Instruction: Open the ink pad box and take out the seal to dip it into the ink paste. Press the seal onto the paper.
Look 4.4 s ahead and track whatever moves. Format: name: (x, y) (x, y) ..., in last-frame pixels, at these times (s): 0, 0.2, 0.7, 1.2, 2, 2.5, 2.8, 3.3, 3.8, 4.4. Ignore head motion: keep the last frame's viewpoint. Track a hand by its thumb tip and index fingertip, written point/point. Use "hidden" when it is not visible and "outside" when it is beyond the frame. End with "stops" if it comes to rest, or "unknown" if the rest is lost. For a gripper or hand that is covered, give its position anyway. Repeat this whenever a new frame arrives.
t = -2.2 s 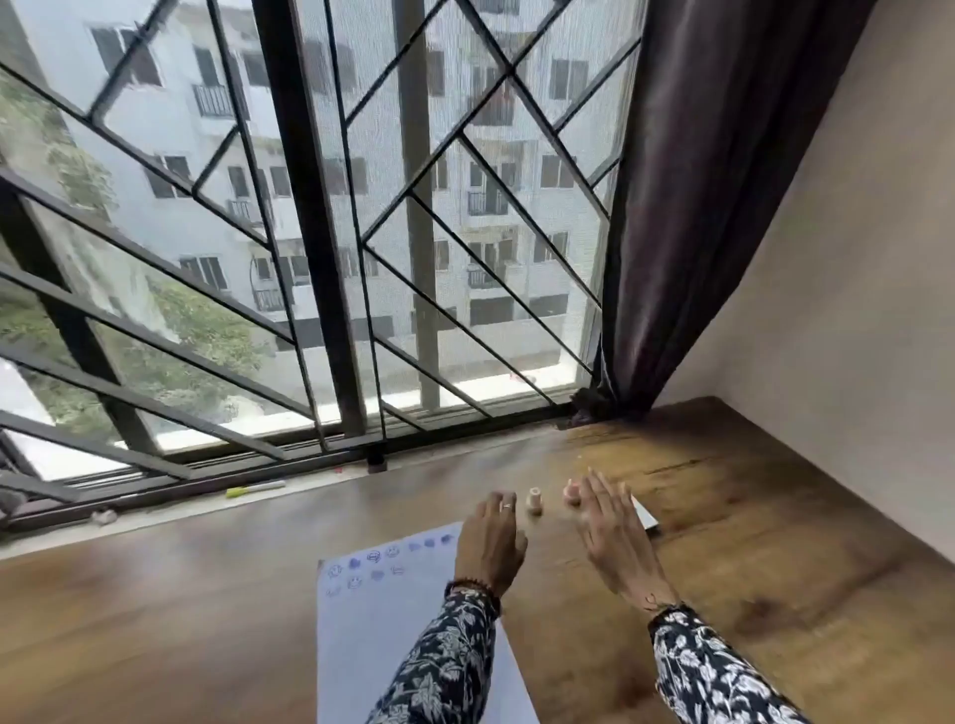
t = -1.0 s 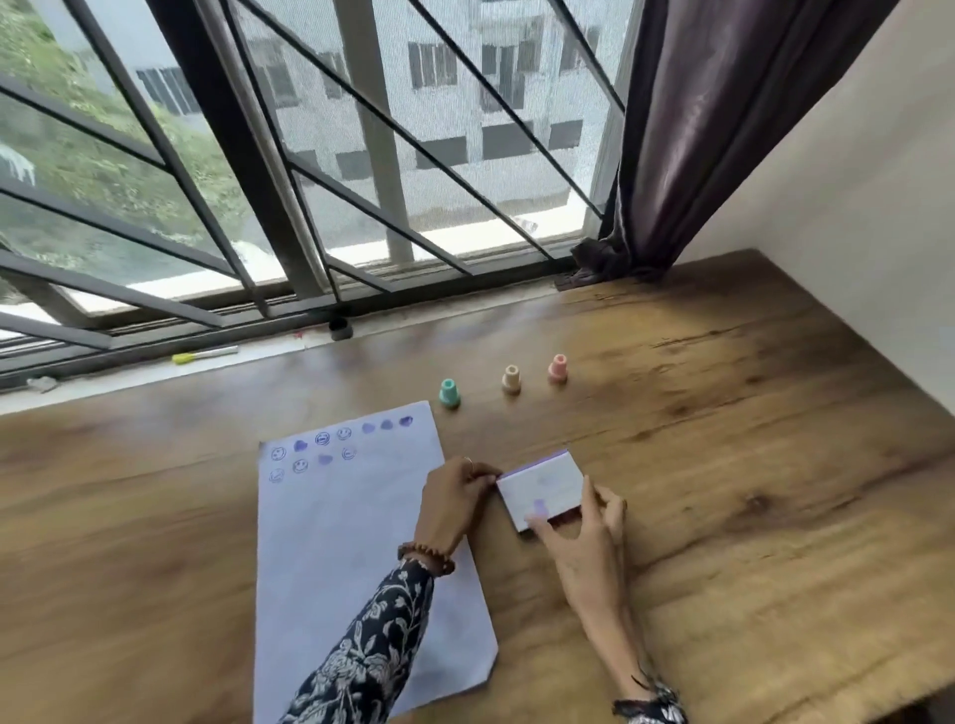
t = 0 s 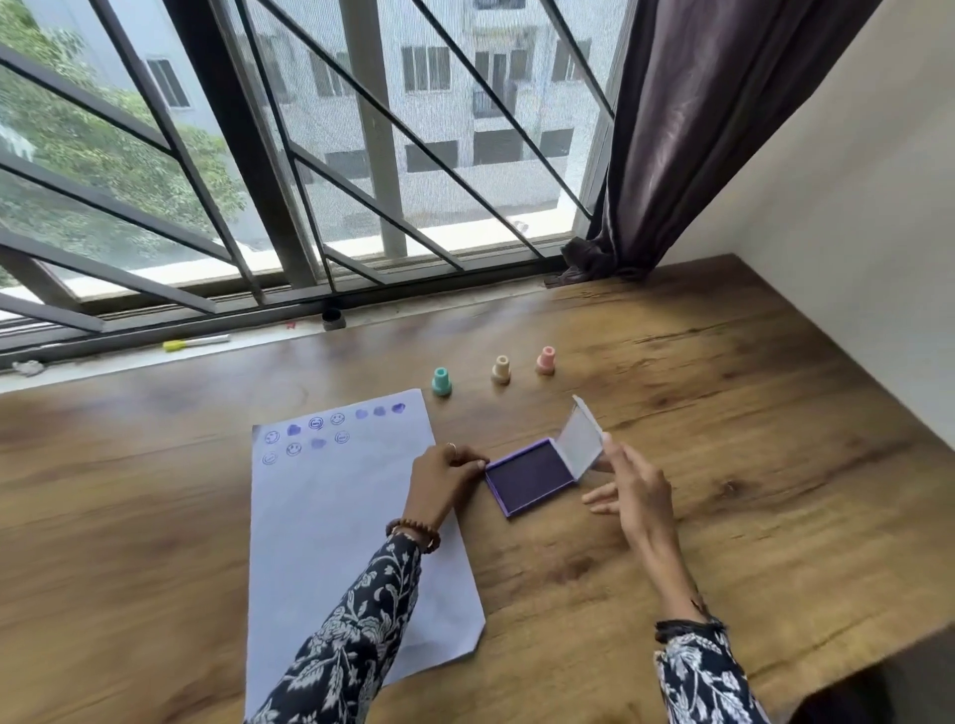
pink stamp: (546, 361) (546, 361) (546, 361) (540, 392) (554, 432) (559, 473) (558, 453) (543, 476) (445, 436) (365, 423)
left hand: (483, 460)/(488, 460) (483, 462)/(488, 461) (528, 394)/(538, 391) (530, 398)/(538, 389) (473, 438)/(470, 422) (518, 516)/(489, 448) (516, 513)/(490, 452) (515, 513)/(489, 453) (345, 476)/(301, 435) (314, 495)/(260, 453)
right hand: (604, 434)/(587, 450) (644, 432)/(631, 441) (559, 355)/(556, 331) (546, 384)/(539, 373) (562, 430)/(552, 426) (552, 470)/(554, 465) (566, 451)/(560, 459) (546, 458)/(542, 463) (441, 435)/(441, 450) (367, 415)/(369, 416)

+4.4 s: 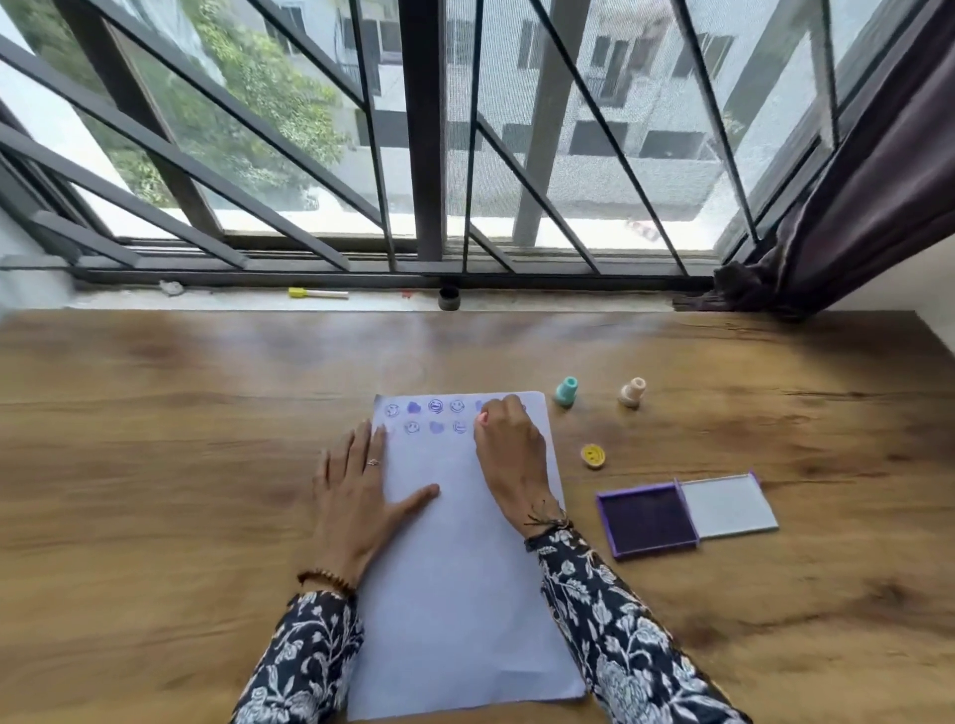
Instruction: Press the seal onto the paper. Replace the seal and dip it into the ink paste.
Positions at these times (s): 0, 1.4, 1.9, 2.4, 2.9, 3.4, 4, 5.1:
pink stamp: (483, 418) (672, 451) (659, 463) (652, 455) (660, 445) (705, 403) (707, 395) (707, 395)
cream stamp: (633, 393) (633, 393) (633, 393) (633, 393) (633, 393) (633, 393) (633, 393) (664, 499)
stamp cap with yellow smiley: (592, 455) (592, 455) (612, 448) (628, 449) hidden hidden hidden hidden
left hand: (436, 486)/(376, 424) (585, 458)/(589, 430) (614, 452)/(610, 450) (625, 444)/(639, 444) (646, 454)/(651, 445) (700, 411)/(691, 404) (627, 430)/(634, 425) (642, 491)/(650, 475)
right hand: (491, 412)/(489, 412) (676, 450)/(668, 448) (657, 466)/(659, 451) (648, 455)/(655, 442) (658, 465)/(663, 437) (702, 417)/(706, 395) (665, 422)/(668, 411) (688, 489)/(681, 507)

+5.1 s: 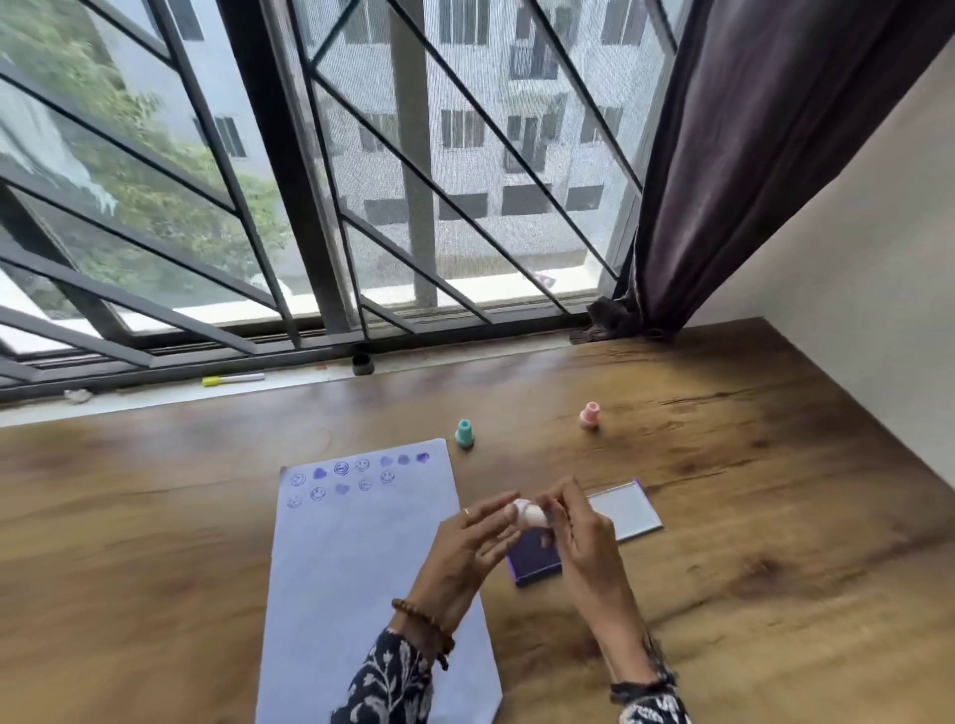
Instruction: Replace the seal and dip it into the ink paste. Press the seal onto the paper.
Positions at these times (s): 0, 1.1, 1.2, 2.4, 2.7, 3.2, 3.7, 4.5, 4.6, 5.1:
cream stamp: (531, 515) (560, 522) (559, 523) (422, 480) (405, 470) (391, 465) (522, 477) (514, 492) stops
stamp cap with red heart: hidden (479, 504) (479, 504) (479, 504) (479, 504) (479, 504) (479, 504) (490, 488) stops
left hand: (513, 511)/(524, 495) (519, 538)/(502, 493) (530, 569)/(506, 499) (405, 524)/(346, 465) (400, 524)/(344, 471) (399, 526)/(346, 474) (455, 513)/(440, 470) (487, 493)/(501, 483) stops
right hand: (539, 500)/(540, 518) (571, 516)/(563, 513) (560, 519)/(559, 519) (419, 487)/(423, 495) (412, 465)/(406, 460) (413, 461)/(391, 472) (510, 477)/(512, 472) (513, 505)/(513, 483) (511, 504)/(509, 481) (513, 497)/(507, 474)

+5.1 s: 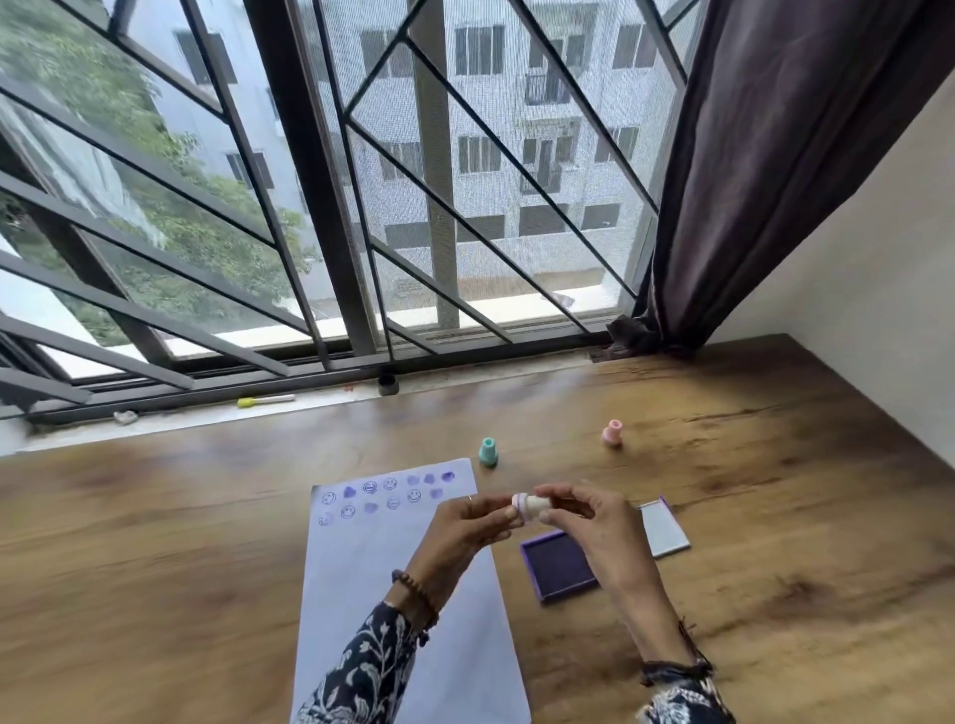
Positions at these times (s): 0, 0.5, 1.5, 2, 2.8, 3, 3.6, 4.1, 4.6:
cream stamp: (533, 506) (535, 485) (557, 444) stops
teal stamp: (488, 451) (488, 451) (488, 451) (508, 462) (593, 542) (601, 548) (592, 560) (585, 560) (575, 559)
left hand: (518, 511)/(531, 502) (526, 501)/(534, 492) (474, 452)/(477, 445) (492, 462)/(499, 448) (518, 559)/(519, 522) (556, 589)/(529, 514) (559, 592)/(532, 521) (559, 590)/(533, 522) (472, 576)/(432, 503)
right hand: (538, 514)/(530, 490) (537, 510)/(541, 471) (529, 471)/(529, 455) (509, 472)/(506, 450) (604, 542)/(589, 533) (610, 551)/(601, 531) (589, 568)/(584, 556) (594, 548)/(586, 547) (577, 559)/(569, 546)

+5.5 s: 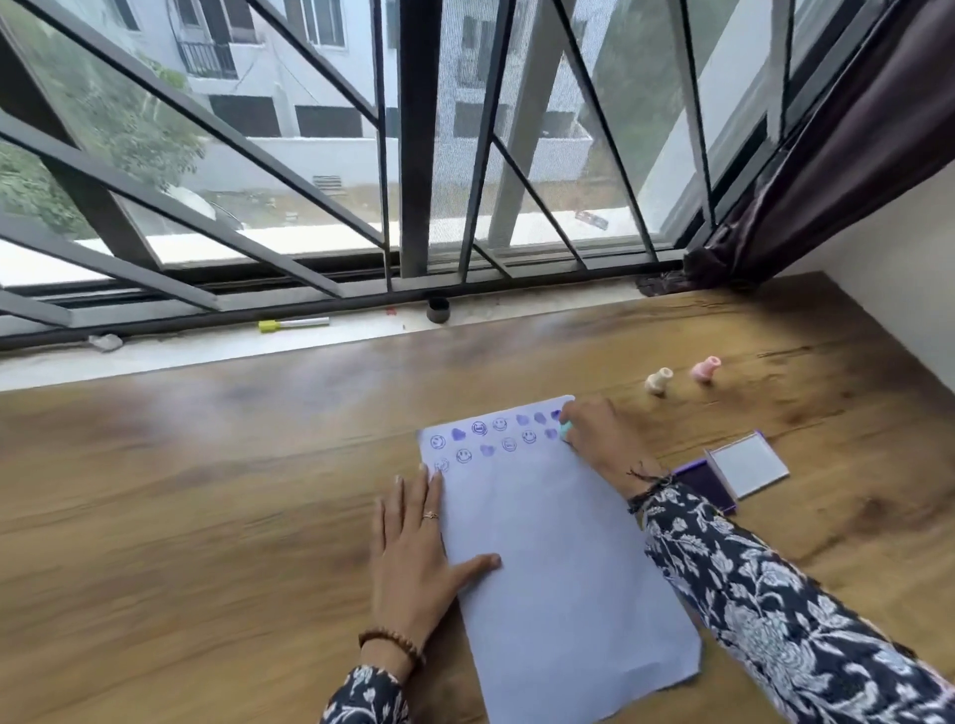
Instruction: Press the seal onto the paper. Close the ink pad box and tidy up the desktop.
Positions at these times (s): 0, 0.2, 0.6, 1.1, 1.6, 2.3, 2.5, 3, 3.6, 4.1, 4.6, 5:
purple ink pad box with white lid: (706, 485) (706, 485) (706, 485) (706, 485) (706, 485) (706, 485) (706, 485) (706, 485) (706, 485) (694, 503) (722, 511) (717, 517)
teal stamp: (566, 431) (565, 432) (647, 406) (725, 488) (709, 486) (707, 463) (687, 442) (620, 388) (611, 388) stops
stamp cap with yellow-green face: (627, 486) (627, 486) (627, 486) (627, 484) (665, 464) hidden hidden hidden hidden hidden hidden hidden
left hand: (496, 546)/(425, 461) (498, 547)/(427, 462) (493, 524)/(410, 450) (637, 483)/(638, 466) (677, 478)/(676, 471) (694, 467)/(702, 453) (676, 458)/(688, 445) (618, 397)/(602, 381) (660, 483)/(636, 449) (682, 536)/(638, 476) (683, 539)/(636, 475) (660, 536)/(632, 475)
right hand: (579, 425)/(573, 426) (579, 428)/(574, 429) (645, 413)/(640, 399) (723, 488)/(722, 483) (704, 495)/(707, 476) (721, 458)/(707, 451) (690, 458)/(686, 433) (629, 401)/(625, 386) (734, 468)/(735, 469) (766, 480)/(782, 466) (792, 485)/(806, 474) (705, 554)/(711, 544)

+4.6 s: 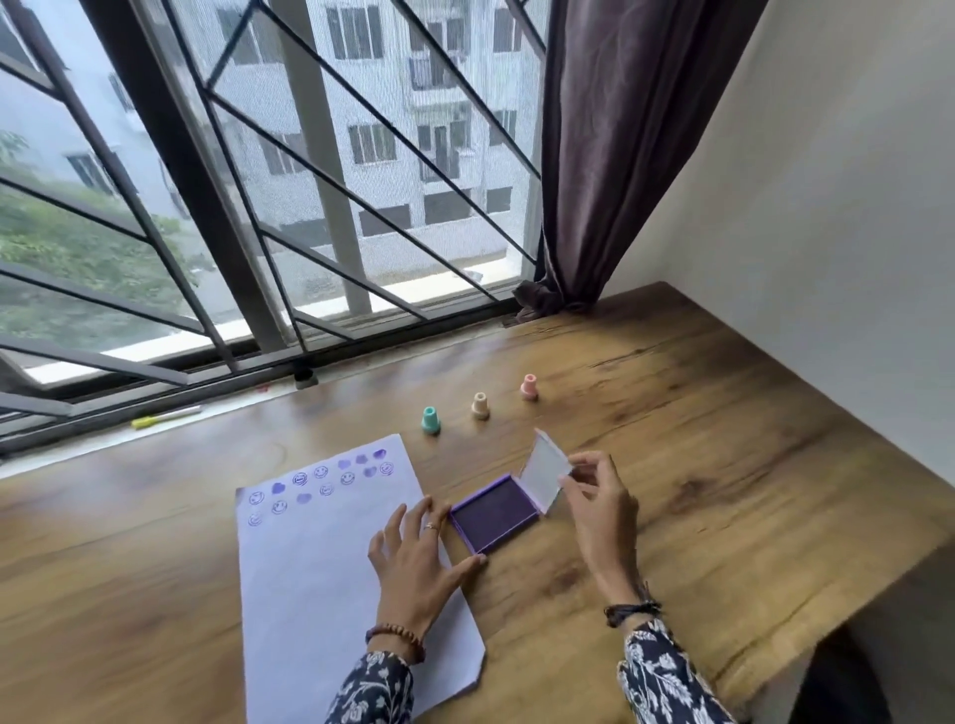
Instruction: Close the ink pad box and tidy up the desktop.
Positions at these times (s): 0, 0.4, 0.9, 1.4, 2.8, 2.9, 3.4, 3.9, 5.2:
purple ink pad box with white lid: (495, 514) (499, 519) (495, 519) (495, 524) (500, 502) (516, 485) (585, 401) (590, 397) (581, 410)
left hand: (482, 549)/(445, 496) (466, 551)/(442, 496) (465, 552)/(442, 499) (465, 552)/(441, 498) (478, 530)/(460, 503) (502, 510)/(486, 487) (574, 424)/(563, 410) (567, 447)/(554, 404) (346, 673)/(300, 592)
right hand: (564, 476)/(568, 464) (493, 560)/(496, 548) (479, 552)/(505, 511) (476, 565)/(509, 520) (496, 530)/(518, 491) (512, 513)/(533, 478) (580, 421)/(602, 398) (574, 434)/(597, 408) (408, 597)/(416, 536)

